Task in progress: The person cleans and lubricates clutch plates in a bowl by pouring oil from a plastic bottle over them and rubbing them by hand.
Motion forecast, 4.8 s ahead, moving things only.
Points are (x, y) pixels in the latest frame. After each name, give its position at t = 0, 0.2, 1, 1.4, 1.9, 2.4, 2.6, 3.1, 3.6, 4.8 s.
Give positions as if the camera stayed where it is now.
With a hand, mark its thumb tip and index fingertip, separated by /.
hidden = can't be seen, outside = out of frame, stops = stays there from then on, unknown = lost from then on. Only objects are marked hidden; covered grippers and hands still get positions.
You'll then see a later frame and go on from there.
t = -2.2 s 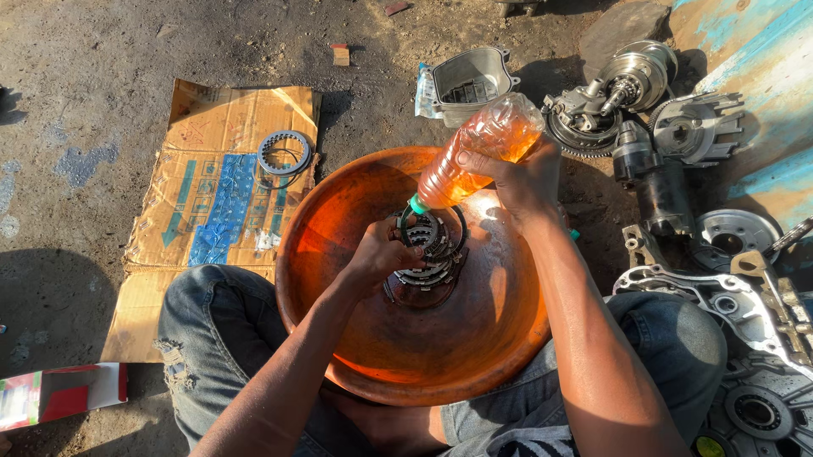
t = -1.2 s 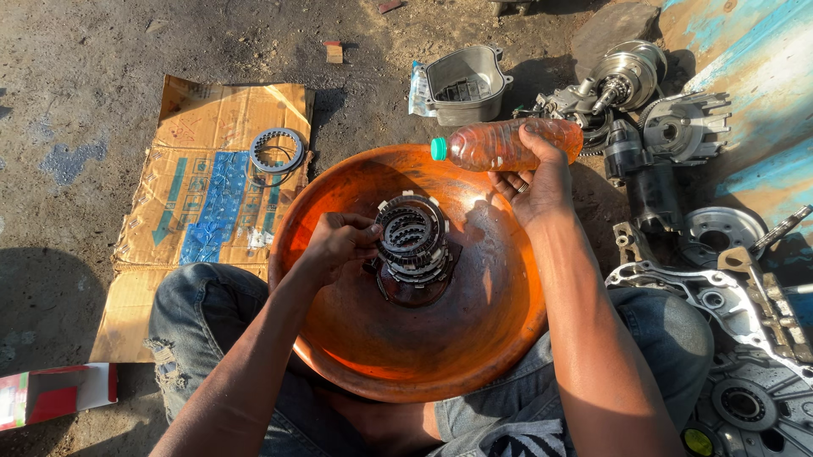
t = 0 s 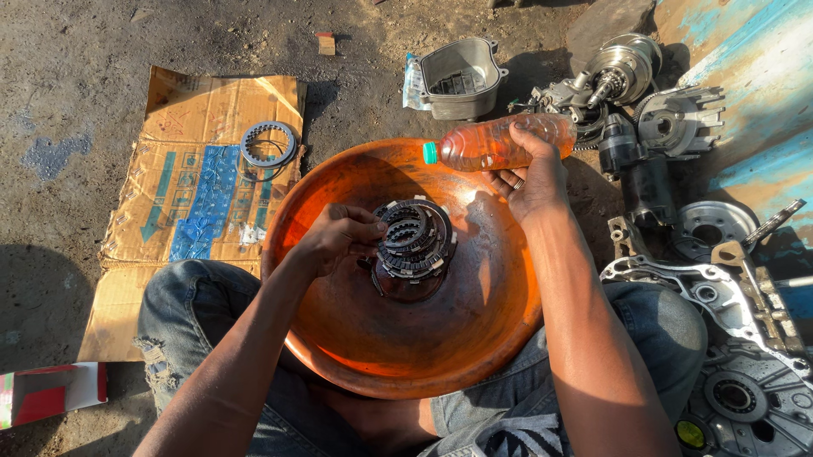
plastic oil bottle with green cap: (502, 142) (501, 143) (500, 145) (502, 142) (492, 135) (481, 144) (477, 147) (502, 144) (491, 140) (490, 150)
dark clutch friction ring: (414, 236) (410, 237) (416, 232) (395, 203) (266, 140) (263, 137) (279, 150) stops
toothed steel clutch ring: hidden hidden hidden hidden hidden hidden hidden (424, 210) (419, 210) (419, 245)
left hand: (383, 225)/(383, 227) (382, 227)/(380, 228) (387, 219)/(386, 220) (360, 199)/(363, 201) (245, 166)/(249, 169) (255, 165)/(255, 170) (271, 148)/(265, 156) (432, 213)/(397, 180) (436, 216)/(393, 166) (414, 223)/(411, 240)
right hand: (517, 125)/(504, 135) (516, 127)/(505, 135) (514, 128)/(503, 136) (517, 128)/(506, 134) (516, 119)/(503, 128) (501, 125)/(488, 137) (499, 127)/(483, 140) (529, 125)/(507, 140) (519, 119)/(499, 130) (472, 160)/(490, 126)

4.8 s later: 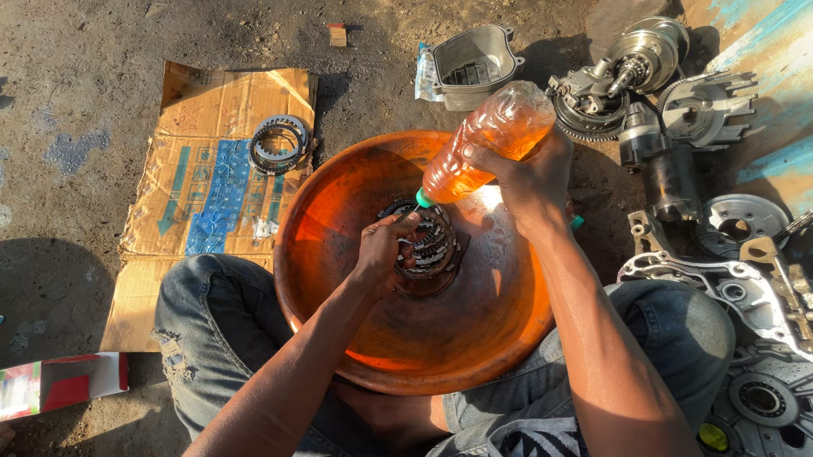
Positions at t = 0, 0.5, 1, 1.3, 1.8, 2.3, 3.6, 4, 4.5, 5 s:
plastic oil bottle with green cap: (488, 142) (481, 146) (479, 149) (477, 151) (471, 154) (468, 153) (463, 160) (465, 157) (469, 156) (458, 168)
toothed steel clutch ring: (419, 239) (422, 237) (424, 239) (424, 242) (420, 239) (420, 245) (418, 245) (409, 258) (418, 253) (421, 262)
left hand: (415, 217)/(411, 234) (408, 223)/(422, 213) (405, 222)/(409, 224) (404, 233)/(406, 229) (401, 241)/(406, 230) (402, 250)/(390, 229) (402, 220)/(410, 231) (413, 223)/(404, 240) (396, 249)/(412, 240) (406, 237)/(408, 243)
right hand: (469, 152)/(489, 117) (470, 152)/(481, 128) (468, 155)/(478, 128) (466, 156)/(476, 129) (459, 160)/(471, 134) (458, 160)/(467, 134) (453, 165)/(459, 141) (451, 165)/(458, 139) (456, 164)/(463, 137) (446, 172)/(451, 149)

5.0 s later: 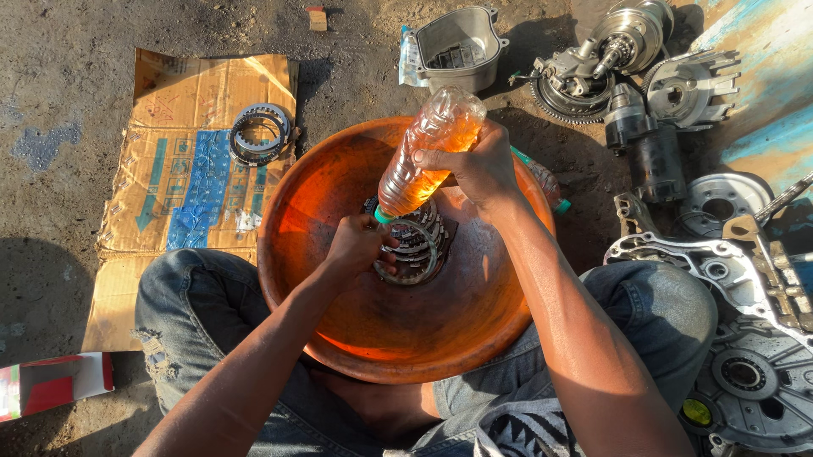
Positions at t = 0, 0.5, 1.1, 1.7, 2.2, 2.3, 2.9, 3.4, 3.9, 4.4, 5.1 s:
plastic oil bottle with green cap: (432, 154) (430, 160) (433, 156) (429, 158) (423, 162) (426, 158) (427, 162) (425, 165) stops
left hand: (386, 227)/(389, 233) (387, 234)/(390, 229) (394, 240)/(399, 235) (384, 239)/(395, 227) (381, 240)/(383, 241) (381, 232)/(385, 238) (385, 239)/(387, 244) (382, 240)/(386, 241) (383, 238)/(386, 246) (385, 259)/(368, 239) (399, 270)/(367, 225)
right hand: (419, 158)/(424, 135) (417, 165)/(421, 139) (420, 161)/(428, 135) (417, 169)/(420, 141) (412, 168)/(420, 137) (412, 168)/(419, 139) (415, 169)/(421, 139) (411, 172)/(420, 132) (411, 169)/(416, 142) (404, 176)/(416, 135) (408, 177)/(416, 138)

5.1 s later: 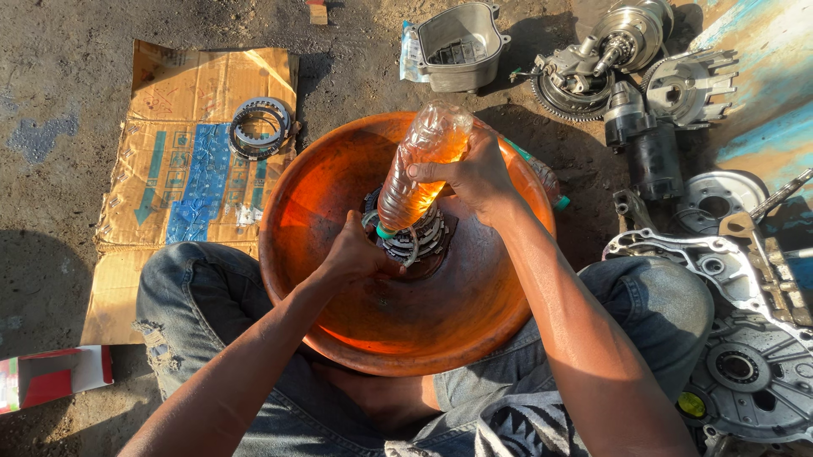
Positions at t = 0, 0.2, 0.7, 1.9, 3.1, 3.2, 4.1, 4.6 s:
plastic oil bottle with green cap: (424, 168) (426, 169) (433, 153) (429, 161) (429, 155) (431, 153) (434, 144) (441, 134)
toothed steel clutch ring: (391, 240) (387, 235) (390, 215) (403, 239) (397, 245) (398, 244) (383, 247) (381, 233)
left hand: (401, 267)/(369, 223) (396, 259)/(362, 216) (368, 229)/(369, 232) (388, 237)/(392, 220) (381, 244)/(389, 227) (378, 243)/(389, 228) (360, 185)/(407, 209) (349, 187)/(403, 203)
right hand: (412, 175)/(420, 135) (412, 175)/(419, 138) (422, 157)/(430, 131) (414, 170)/(421, 142) (418, 162)/(424, 135) (420, 160)/(426, 134) (428, 153)/(433, 123) (435, 140)/(445, 112)

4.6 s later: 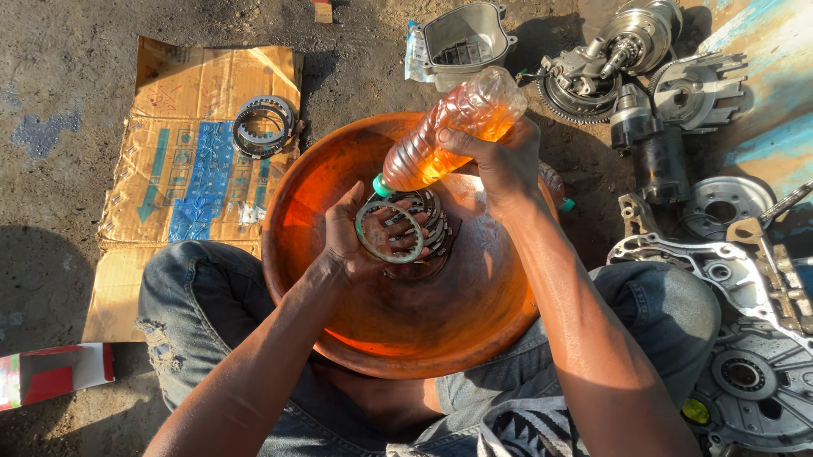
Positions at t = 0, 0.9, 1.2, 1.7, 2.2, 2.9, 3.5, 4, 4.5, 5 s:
plastic oil bottle with green cap: (452, 132) (447, 152) (459, 147) (442, 158) (459, 139) (488, 126) (478, 137) stops
toothed steel clutch ring: (389, 231) (388, 211) (379, 202) (377, 215) (377, 217) (391, 219) (392, 212) (386, 204) (394, 203) (346, 207)
left hand: (357, 184)/(411, 201) (351, 180)/(396, 176) (334, 182)/(373, 168) (338, 191)/(373, 190) (342, 192)/(382, 184) (380, 179)/(413, 180) (417, 226)/(409, 178) (398, 188)/(391, 172) (413, 216)/(386, 157) (325, 178)/(351, 188)
right hand: (447, 138)/(456, 110) (428, 161)/(441, 122) (438, 157)/(458, 112) (427, 170)/(435, 133) (444, 152)/(456, 118) (511, 107)/(494, 113) (498, 119)/(484, 128) (505, 117)/(491, 128) (509, 116)/(491, 131) (501, 119)/(483, 133)

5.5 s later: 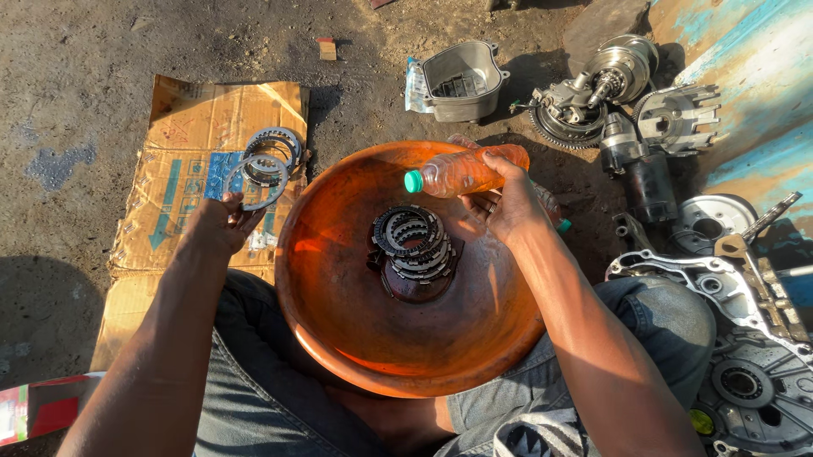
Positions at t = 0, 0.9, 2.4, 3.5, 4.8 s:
plastic oil bottle with green cap: (469, 171) (468, 174) (460, 166) (451, 164) (442, 186)
dark clutch friction ring: (401, 232) (401, 232) (407, 240) (392, 249) (408, 243)
left hand: (235, 198)/(240, 200) (310, 196)/(315, 185) (387, 232)/(391, 241) (370, 218)/(386, 238) (387, 244)/(397, 230)
right hand: (489, 154)/(475, 167) (487, 156)/(470, 170) (450, 169)/(458, 148) (442, 170)/(456, 144) (428, 194)/(433, 173)

